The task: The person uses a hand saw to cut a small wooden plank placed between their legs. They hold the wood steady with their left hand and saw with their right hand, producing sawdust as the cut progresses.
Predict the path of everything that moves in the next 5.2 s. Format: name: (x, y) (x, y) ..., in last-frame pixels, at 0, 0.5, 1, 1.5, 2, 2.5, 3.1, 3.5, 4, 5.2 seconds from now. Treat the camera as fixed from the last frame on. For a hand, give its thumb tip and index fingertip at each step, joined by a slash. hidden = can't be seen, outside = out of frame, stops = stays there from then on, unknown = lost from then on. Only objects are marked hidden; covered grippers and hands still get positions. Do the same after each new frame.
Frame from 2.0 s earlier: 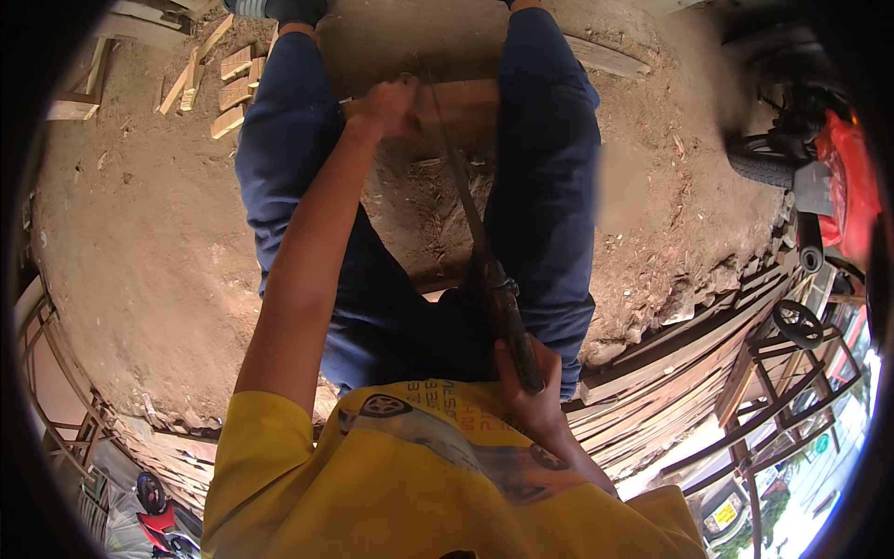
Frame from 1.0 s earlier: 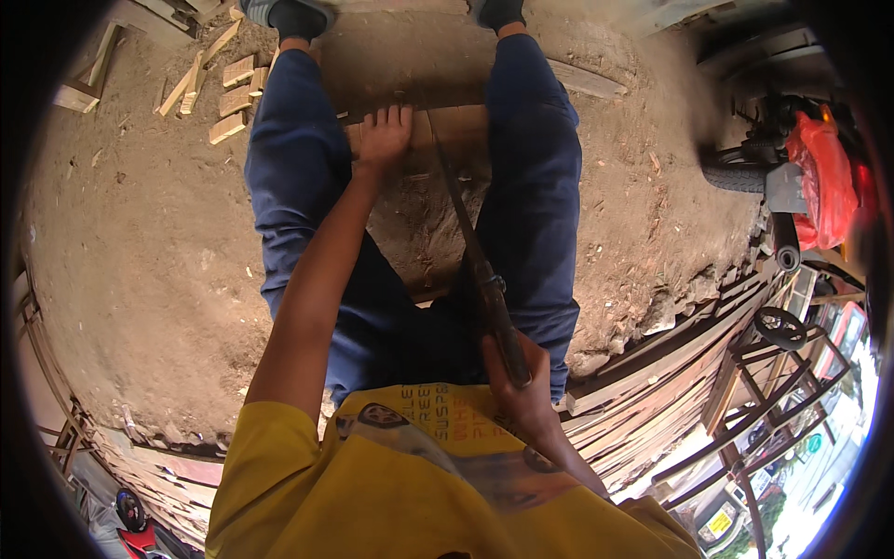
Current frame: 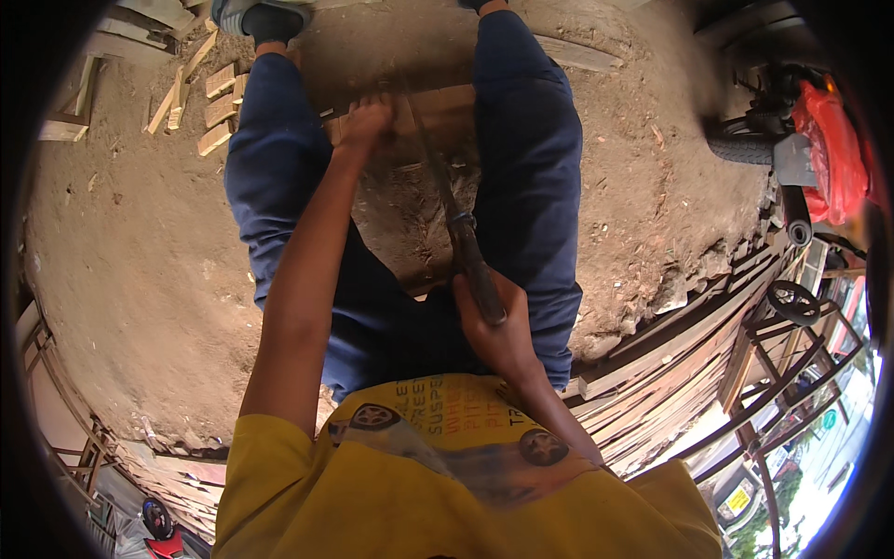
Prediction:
hand saw with dark handle: (454, 212) (466, 234) (465, 205) (437, 146) (453, 190) (466, 236) (456, 219) (461, 234) (483, 273) (465, 222)
left hand: (380, 133)/(380, 102) (381, 131)/(379, 100) (382, 133)/(383, 101) (385, 138)/(380, 104) (386, 133)/(382, 100) (388, 133)/(386, 102) (380, 126)/(382, 94) (381, 129)/(378, 97) (381, 132)/(383, 100) (395, 114)/(373, 109)
right hand: (467, 297)/(465, 299) (477, 308)/(474, 312) (469, 277)/(468, 277) (450, 220)/(450, 228) (463, 264)/(464, 275) (472, 309)/(473, 313) (475, 309)/(475, 318) (477, 318)/(479, 325) (496, 368)/(500, 378) (480, 306)/(482, 316)

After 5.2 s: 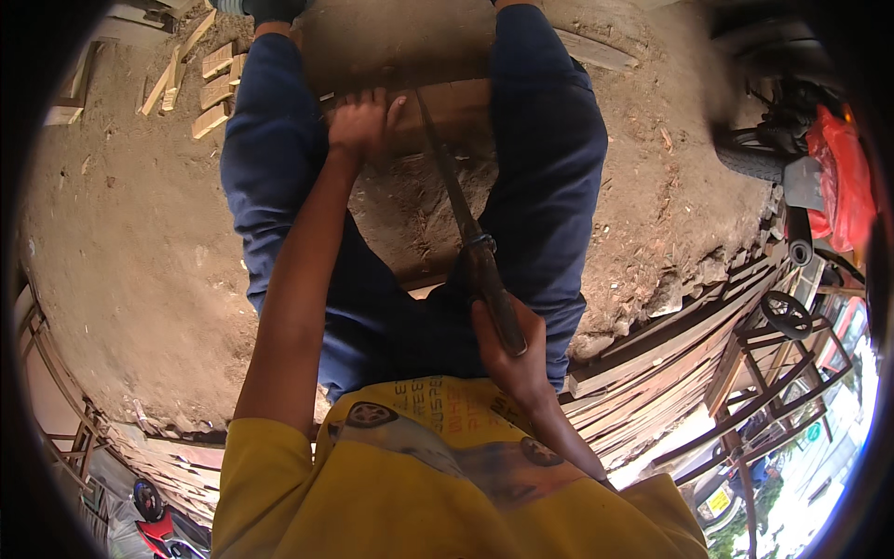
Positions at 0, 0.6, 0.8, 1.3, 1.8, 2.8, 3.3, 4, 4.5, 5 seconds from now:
hand saw with dark handle: (468, 226) (474, 207) (448, 168) (442, 126) (421, 132) (448, 110) (433, 92) (429, 93) (424, 93) (480, 230)
left hand: (398, 103)/(375, 96) (402, 92)/(384, 95) (396, 88)/(380, 91) (392, 91)/(376, 92) (382, 97)/(372, 98) (390, 86)/(381, 98) stops
right hand: (479, 315)/(480, 325) (489, 268)/(490, 266) (470, 241)/(474, 253) (464, 178)/(466, 195) (433, 224)/(440, 229) (451, 193)/(452, 204) (441, 168)/(444, 181) (442, 169)/(445, 182) (441, 166)/(447, 178) (503, 329)/(505, 335)

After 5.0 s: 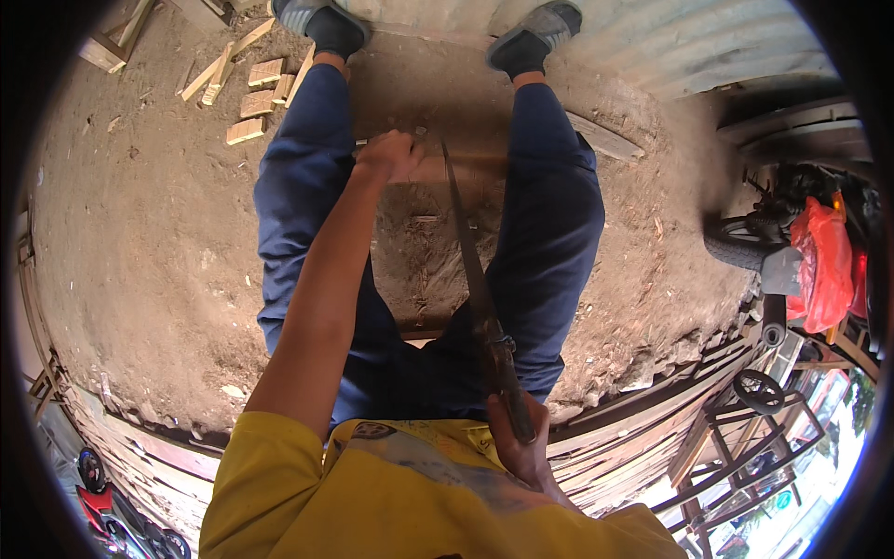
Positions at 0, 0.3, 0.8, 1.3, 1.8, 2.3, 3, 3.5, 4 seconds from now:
hand saw with dark handle: (482, 300) (469, 260) (478, 292) (477, 287) (477, 285) (480, 282) (486, 285) (486, 286) (492, 263)
left hand: (416, 147)/(404, 152) (413, 149)/(401, 154) (415, 145)/(400, 151) (417, 147)/(403, 149) (417, 143)/(404, 146) (415, 140)/(403, 148) (419, 144)/(404, 151) (419, 187)/(412, 149) (419, 173)/(417, 140)
right hand: (491, 387)/(490, 392) (474, 335)/(473, 345) (478, 362)/(478, 365) (476, 355)/(476, 358) (480, 358)/(480, 360) (486, 356)/(484, 359) (491, 356)/(490, 359) (497, 362)/(497, 367) (506, 348)/(505, 353)

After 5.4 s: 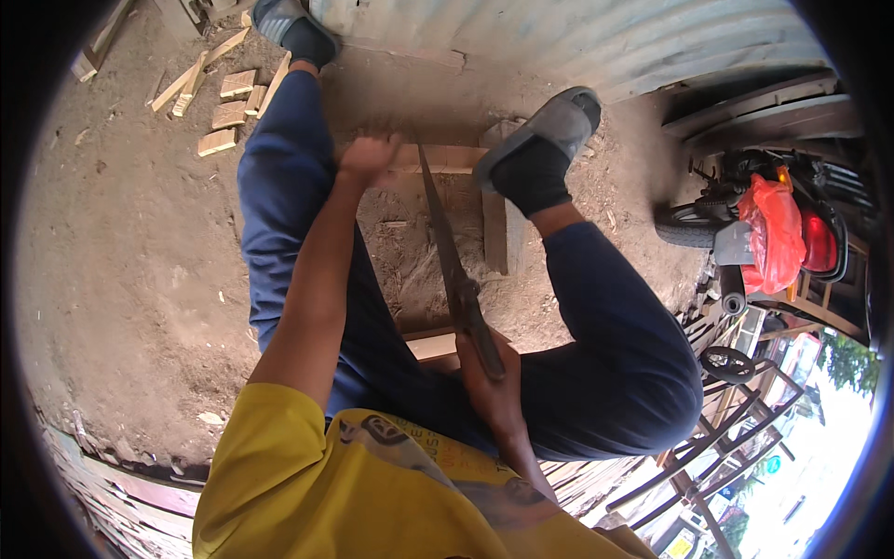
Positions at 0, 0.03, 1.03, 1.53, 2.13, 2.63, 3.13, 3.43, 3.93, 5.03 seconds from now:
hand saw with dark handle: (454, 268) (452, 281) (454, 235) (444, 199) (461, 255) (442, 198) (452, 216) (446, 201) (455, 226) (448, 211)
right hand: (463, 338)/(461, 345) (462, 352)/(461, 359) (461, 304)/(462, 313) (450, 271)/(449, 279) (473, 313)/(471, 325) (448, 271)/(446, 277) (457, 285)/(456, 294) (451, 270)/(450, 280) (465, 284)/(463, 297) (458, 280)/(457, 291)

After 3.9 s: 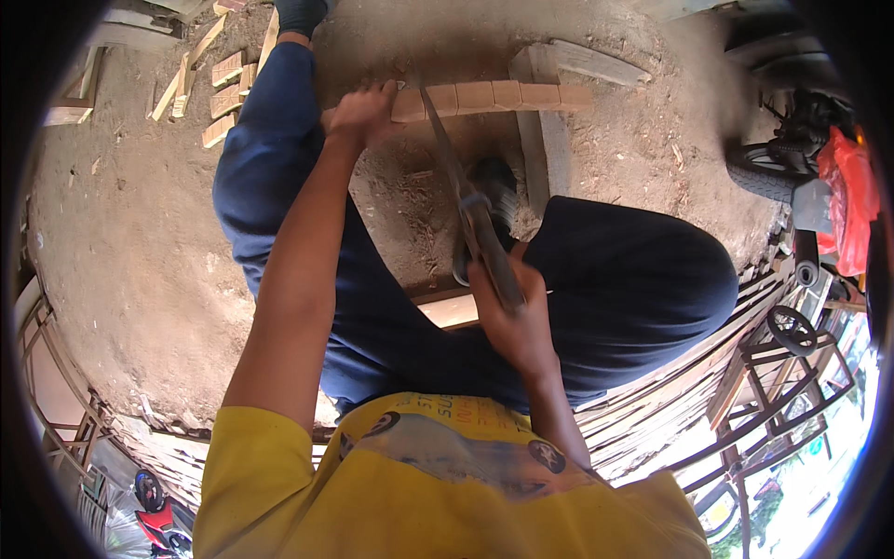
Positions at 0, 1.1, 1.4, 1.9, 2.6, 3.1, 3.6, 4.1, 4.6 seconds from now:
hand saw with dark handle: (465, 193) (456, 174) (454, 157) (467, 210) (464, 188) (479, 232) (476, 218) (462, 161) (481, 239)
right hand: (480, 266)/(480, 281) (472, 261)/(473, 272) (464, 247)/(461, 251) (479, 282)/(480, 292) (476, 287)/(481, 295) (486, 296)/(486, 306) (482, 280)/(479, 282) (475, 249)/(474, 255) (491, 314)/(493, 323)

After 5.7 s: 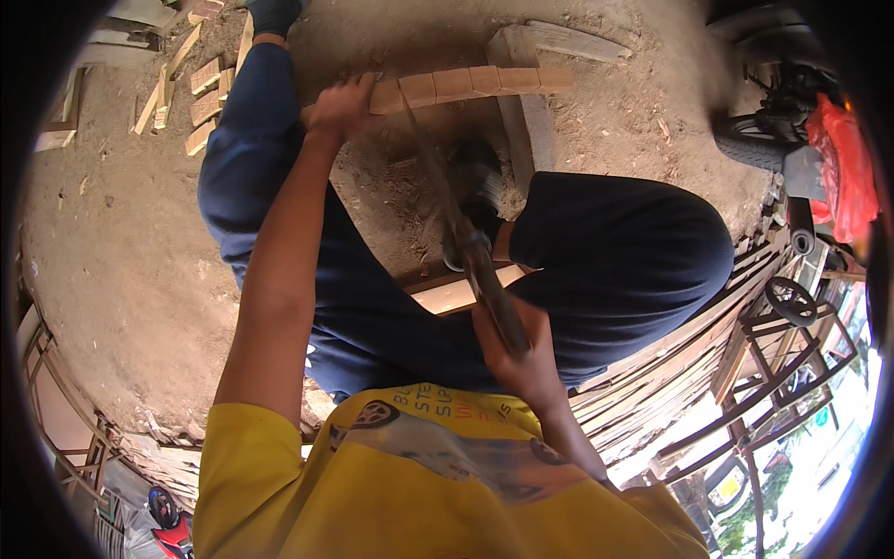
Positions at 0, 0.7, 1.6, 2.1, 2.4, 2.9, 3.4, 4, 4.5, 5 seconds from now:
hand saw with dark handle: (461, 226) (451, 195) (488, 260) (460, 202) (473, 241) (454, 180) (468, 239) (448, 180) (448, 216) (461, 218)
right hand: (479, 307)/(481, 315) (467, 286)/(468, 291) (498, 341)/(501, 348) (479, 295)/(474, 290) (490, 314)/(490, 318) (476, 278)/(477, 286) (489, 319)/(492, 329) (461, 256)/(461, 263) (463, 297)/(468, 310) (479, 296)/(478, 298)

